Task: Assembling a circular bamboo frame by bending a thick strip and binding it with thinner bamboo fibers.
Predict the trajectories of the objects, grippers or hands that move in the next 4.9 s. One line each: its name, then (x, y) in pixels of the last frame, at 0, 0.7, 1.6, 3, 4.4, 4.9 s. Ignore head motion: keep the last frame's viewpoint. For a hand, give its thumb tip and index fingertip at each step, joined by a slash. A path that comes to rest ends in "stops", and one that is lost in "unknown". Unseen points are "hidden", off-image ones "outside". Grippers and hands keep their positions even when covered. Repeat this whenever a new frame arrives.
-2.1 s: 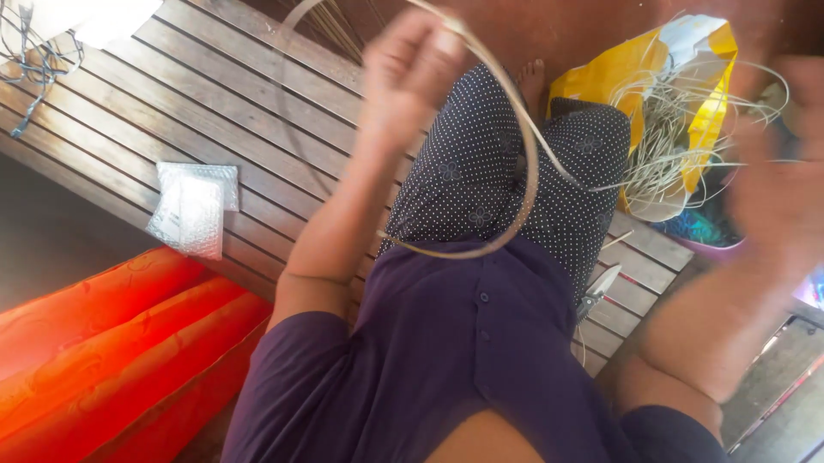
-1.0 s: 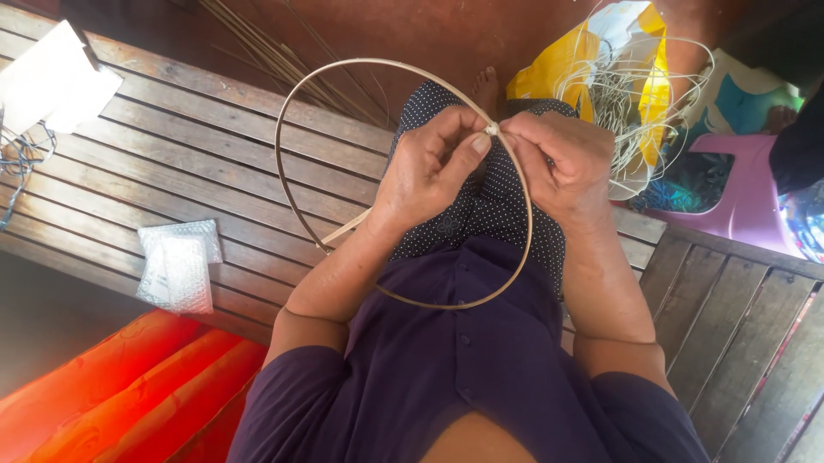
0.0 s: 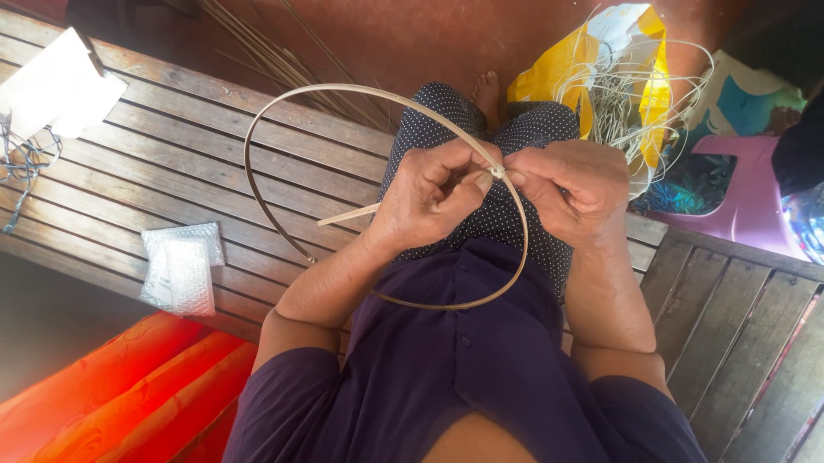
bamboo hoop with attached straight stick: (386, 197) (385, 198) (397, 193) (273, 122) (384, 174) (267, 109)
thin bamboo binding fiber: (507, 174) (502, 170) (481, 128) (554, 81) (494, 221) (532, 135)
left hand: (480, 175)/(500, 177) (475, 173)/(493, 176) (494, 166)/(497, 160) (238, 27)/(239, 30) (432, 123)/(440, 115) outside/(224, 6)
right hand: (511, 157)/(507, 167) (508, 155)/(498, 169) (478, 117)/(475, 99) (809, 134)/(803, 134) (487, 163)/(468, 172) (641, 177)/(612, 187)

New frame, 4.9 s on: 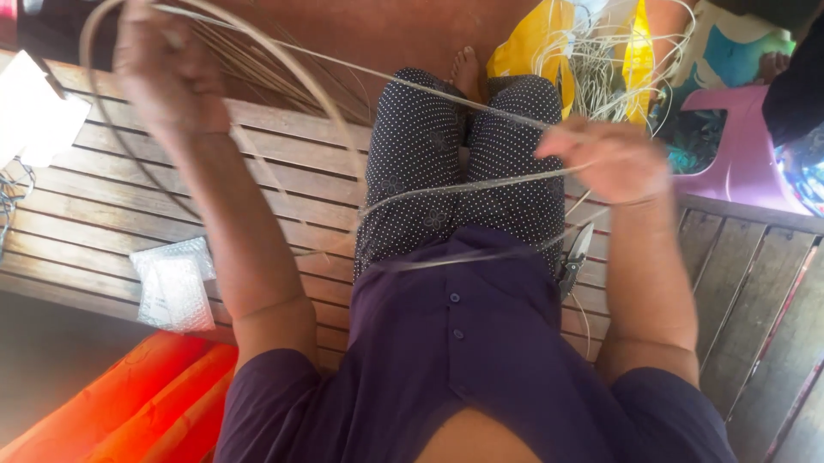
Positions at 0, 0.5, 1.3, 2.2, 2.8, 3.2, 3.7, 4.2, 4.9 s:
bamboo hoop with attached straight stick: (225, 122) (273, 143) (396, 174) (404, 101) (406, 71) (570, 62) (480, 70) (450, 78) (603, 66)
thin bamboo binding fiber: (496, 116) (509, 42) (462, 89) (498, 114) outside (639, 211) (569, 154) (512, 107) (520, 144)
left hand: (142, 11)/(163, 23) (238, 46)/(243, 46) (442, 96)/(441, 64) (184, 142)/(161, 123) (462, 96)/(467, 67) (508, 46)/(514, 12) (486, 5)/outside (496, 60)/(507, 38) (530, 54)/(531, 44)
right hand: (610, 147)/(581, 160) (726, 47)/(764, 12) (461, 102)/(460, 94) (520, 26)/(512, 24) (537, 1)/outside outside outside outside outside

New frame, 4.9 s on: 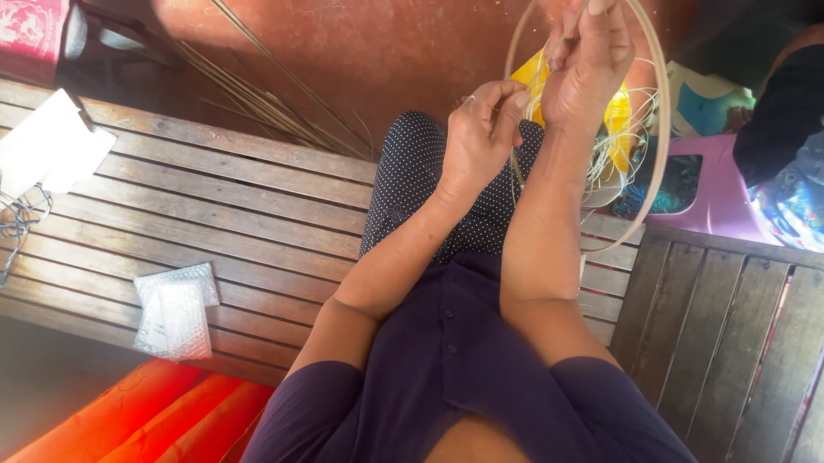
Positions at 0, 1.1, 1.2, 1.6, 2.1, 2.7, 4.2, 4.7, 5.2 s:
bamboo hoop with attached straight stick: (586, 116) (571, 127) (578, 114) (486, 122) (477, 80) (506, 138) (510, 117) (545, 139) (475, 92)
thin bamboo binding fiber: (515, 180) (564, 19) (576, 6) (514, 155) (509, 149) (509, 168) (510, 166) (505, 167) (513, 168)
left hand: (522, 104)/(523, 96) (498, 114)/(504, 108) (503, 113)/(502, 101) (490, 94)/(507, 101) (496, 108)/(507, 101) (490, 98)/(502, 110) (478, 124)/(491, 123) (485, 118)/(496, 114) (493, 128)/(491, 111)
right hand: (594, 3)/(584, 17) (562, 31)/(562, 32) (573, 17)/(570, 20) (560, 15)/(555, 0) (551, 25)/(544, 4) (546, 24)/(538, 5) (535, 56)/(527, 46) (539, 44)/(536, 32) (539, 54)/(535, 41)

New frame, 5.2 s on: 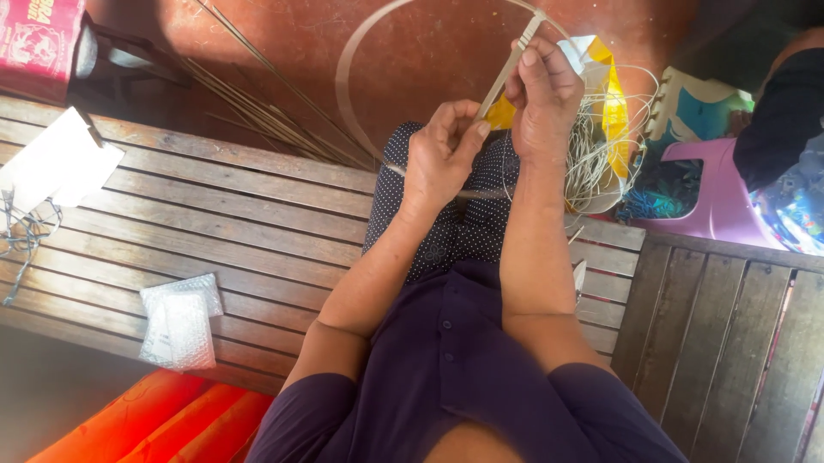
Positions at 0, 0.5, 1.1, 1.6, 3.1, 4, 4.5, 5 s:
bamboo hoop with attached straight stick: (463, 96) (425, 132) (467, 162) (536, 152) (552, 153) (536, 118) (411, 109) (471, 174)
thin bamboo binding fiber: (505, 170) (497, 173) (504, 165) (495, 167) (501, 157) (516, 64) (494, 169) (496, 69)
left hand: (482, 131)/(480, 115) (462, 119)/(477, 115) (465, 114)/(478, 125) (463, 127)/(469, 124) (494, 130)/(494, 129) (477, 133)/(475, 131) (465, 122)/(471, 125) (464, 120)/(477, 131)
right hand: (525, 57)/(521, 44) (510, 64)/(508, 53) (505, 65)/(503, 51) (491, 75)/(482, 62) (531, 61)/(525, 62) (519, 70)/(510, 64) (511, 76)/(505, 65) (499, 80)/(492, 64)

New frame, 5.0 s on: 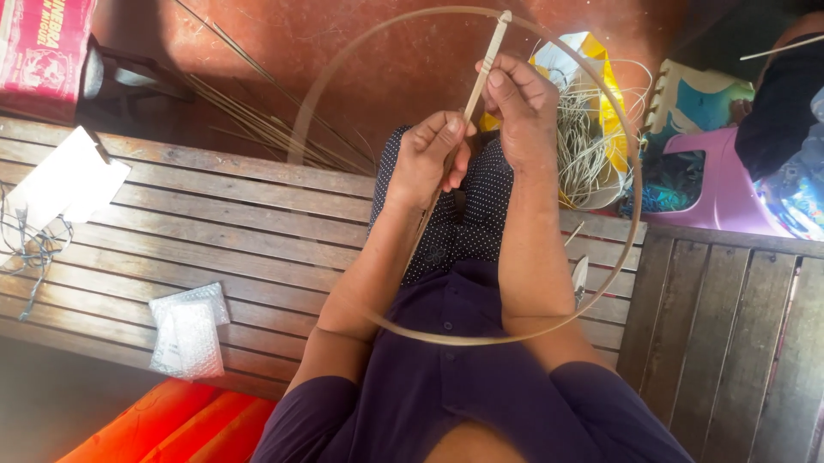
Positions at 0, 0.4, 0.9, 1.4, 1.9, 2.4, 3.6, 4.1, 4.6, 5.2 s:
bamboo hoop with attached straight stick: (466, 174) (528, 131) (470, 98) (383, 70) (418, 161) (541, 134) (478, 162) (516, 150) (481, 97) (468, 90)
thin bamboo binding fiber: (487, 69) (496, 165) (481, 68) (476, 73) (475, 72) (484, 81) (472, 74) stops
left hand: (456, 121)/(470, 131) (459, 130)/(462, 121) (459, 127)/(455, 123) (454, 125)/(455, 126) (446, 119)/(461, 128) (465, 136)/(464, 132) (449, 118)/(463, 127) (449, 125)/(456, 122) (454, 131)/(451, 121) (457, 131)/(450, 124)
right hand: (490, 80)/(483, 65) (481, 82)/(476, 67) (481, 83)/(477, 67) (477, 88)/(475, 75) (474, 91)/(468, 79) (484, 92)/(478, 92) (479, 85)/(471, 70) (466, 93)/(461, 81) stops

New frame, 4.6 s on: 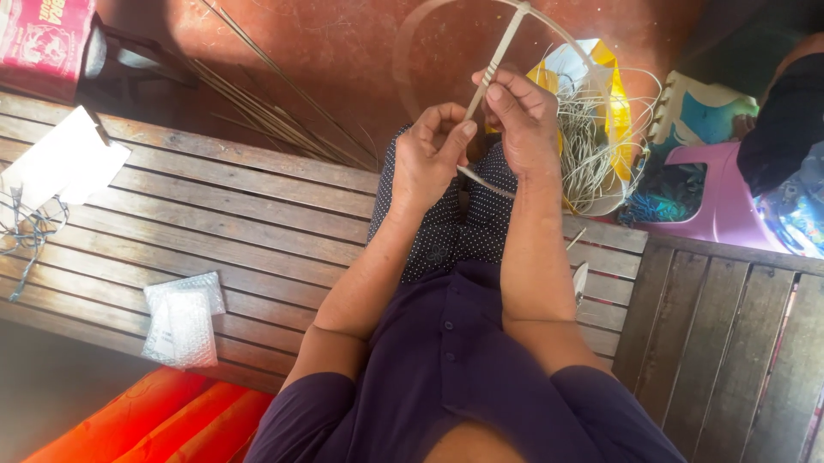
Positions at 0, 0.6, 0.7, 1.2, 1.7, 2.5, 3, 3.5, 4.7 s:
bamboo hoop with attached straight stick: (500, 96) (487, 89) (547, 117) (474, 78) (407, 108) (502, 67) (453, 135) (499, 147) (513, 152)
thin bamboo binding fiber: (489, 75) (490, 76) (488, 81) (489, 74) (481, 90) (531, 70) (506, 81) (502, 78) (487, 86)
left hand: (470, 130)/(468, 119) (474, 129)/(467, 122) (470, 127)/(469, 122) (470, 126)/(468, 121) (458, 120)/(464, 125) (463, 159)/(456, 132) (453, 156)/(469, 162) (457, 149)/(469, 149) (457, 143)/(469, 141)
right hand: (489, 92)/(484, 76) (489, 96)/(484, 79) (486, 97)/(480, 83) (487, 97)/(483, 81) (484, 103)/(481, 89) (526, 75)/(520, 71) (510, 88)/(507, 77) (503, 90)/(498, 77) (487, 103)/(483, 90)

